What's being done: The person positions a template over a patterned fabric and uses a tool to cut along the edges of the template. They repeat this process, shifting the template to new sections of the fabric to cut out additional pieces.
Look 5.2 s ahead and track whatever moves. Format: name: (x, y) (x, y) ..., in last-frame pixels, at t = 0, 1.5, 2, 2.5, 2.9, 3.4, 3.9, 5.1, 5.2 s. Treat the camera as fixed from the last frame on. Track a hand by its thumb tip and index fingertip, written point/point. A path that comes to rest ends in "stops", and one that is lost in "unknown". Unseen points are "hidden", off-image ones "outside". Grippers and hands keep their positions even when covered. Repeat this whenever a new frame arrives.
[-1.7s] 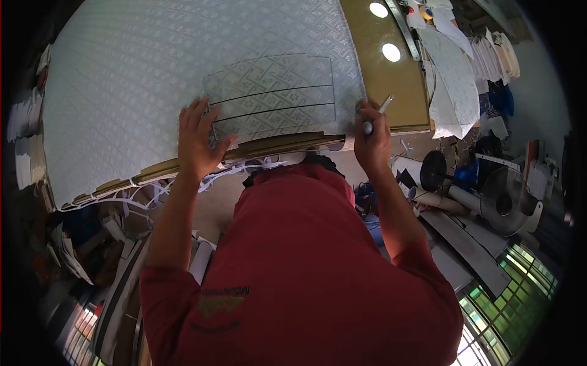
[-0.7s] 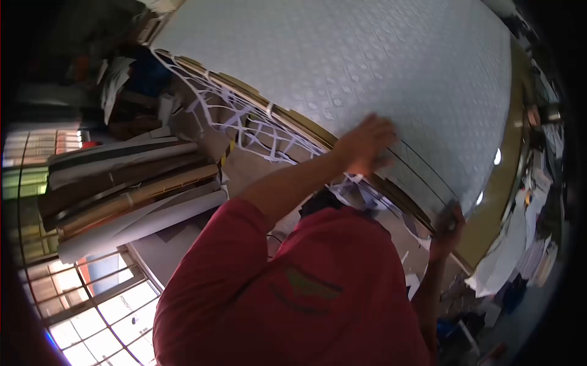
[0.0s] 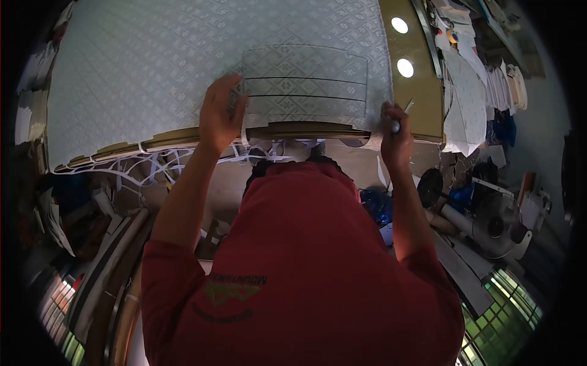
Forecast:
metal cutting knife with rounded handle: (403, 115) (387, 106) (393, 104) (376, 100) stops
left hand: (242, 96)/(239, 78) (262, 114)/(258, 83) stops
right hand: (390, 124)/(391, 112) (369, 115)/(374, 103) (379, 113)/(382, 100) (353, 118)/(362, 103) stops

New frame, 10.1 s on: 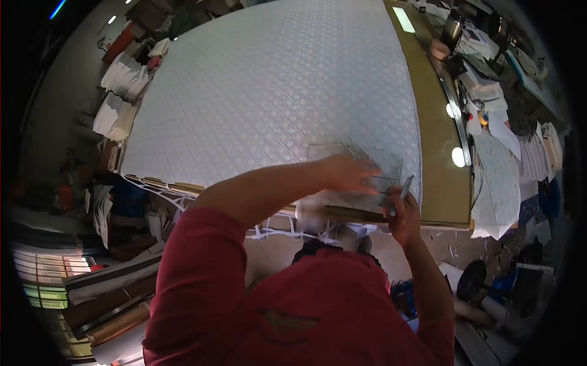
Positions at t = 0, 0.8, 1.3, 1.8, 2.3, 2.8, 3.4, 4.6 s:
metal cutting knife with rounded handle: (403, 193) (416, 205) (417, 212) (411, 207) (409, 207) (383, 206) (322, 198) (406, 221)
left hand: (355, 196)/(376, 188) (362, 199)/(380, 195) (347, 185)/(377, 195) (346, 179)/(373, 196) (350, 181)/(373, 196) (346, 184)/(374, 197) (346, 182)/(376, 191) (323, 182)/(376, 197)
right hand: (386, 209)/(392, 199) (398, 222)/(403, 213) (413, 217)/(413, 209) (407, 211)/(406, 205) (406, 209)/(405, 205) (379, 208)/(378, 203) (319, 200)/(317, 197) (403, 218)/(407, 217)

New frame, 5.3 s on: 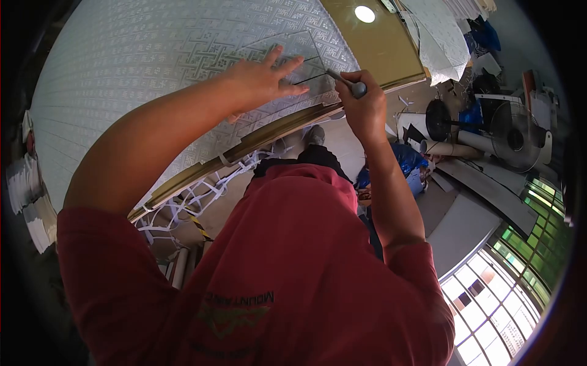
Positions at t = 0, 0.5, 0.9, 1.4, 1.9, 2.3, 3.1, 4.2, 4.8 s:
metal cutting knife with rounded handle: (347, 82) (327, 40) (328, 39) (329, 17) (311, 21) (319, 22) (303, 42) (262, 25) (210, 53)
left hand: (228, 108)/(302, 91) (235, 106)/(301, 90) (272, 89)/(302, 93) (263, 88)/(301, 87) (261, 92)/(302, 92) (267, 91)/(301, 91) (281, 97)/(305, 91) (277, 94)/(306, 82) (302, 99)/(306, 64)
right hand: (337, 83)/(343, 78) (320, 42)/(325, 37) (320, 42)/(324, 37) (327, 23)/(323, 20) (311, 26)/(308, 24) (313, 30)/(310, 26) (297, 42)/(302, 37) (261, 29)/(255, 27) (211, 59)/(207, 55)

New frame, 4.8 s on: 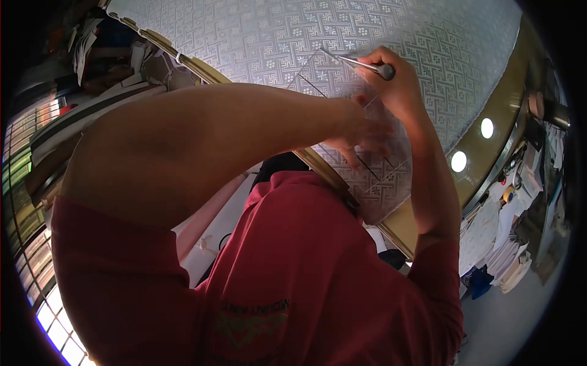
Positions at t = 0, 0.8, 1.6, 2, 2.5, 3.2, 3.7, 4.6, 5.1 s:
metal cutting knife with rounded handle: (365, 65) (357, 40) (360, 59) (342, 52) (342, 44) (296, 55) (340, 24) (377, 241) (375, 218)
left hand: (349, 171)/(385, 160) (343, 170)/(380, 165) (351, 153)/(375, 164) (353, 168)/(386, 159) (356, 170)/(385, 157) (350, 161)/(384, 158) (355, 166)/(381, 159) (315, 107)/(358, 132) (338, 168)/(359, 148)
right hand: (359, 69)/(362, 61) (358, 50)/(352, 46) (353, 62)/(355, 54) (331, 52)/(336, 46) (333, 47)/(335, 42) (303, 66)/(296, 61) (324, 43)/(317, 32) (371, 235)/(377, 231) (361, 212)/(367, 204)

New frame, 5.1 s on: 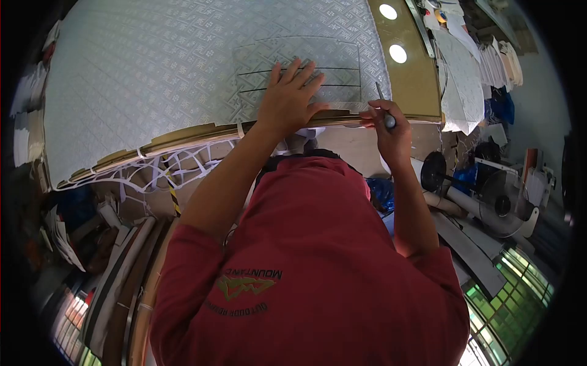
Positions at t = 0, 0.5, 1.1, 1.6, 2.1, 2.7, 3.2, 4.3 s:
clear template with two black lines: (299, 75) (295, 46) (179, 80) (182, 92) stops
metal cutting knife with rounded handle: (384, 106) (394, 106) (347, 76) (301, 79) (317, 70) (273, 2) (249, 84) (237, 94)
cut piece of white patterned fabric: (299, 77) (299, 77) (299, 77) (302, 70) (290, 70) (252, 9) outside outside
left hand: (325, 105)/(322, 78) (314, 68)/(309, 45) (186, 100)/(182, 86) (190, 111)/(185, 94) (185, 108)/(180, 90) (179, 110)/(169, 89) (155, 132)/(137, 103) (155, 131)/(140, 109)
right hand: (372, 114)/(369, 105) (379, 101)/(380, 95) (340, 96)/(338, 81) (291, 104)/(289, 88) (312, 94)/(299, 82) (259, 23)/(261, 11) (235, 106)/(235, 91) (220, 114)/(223, 100)

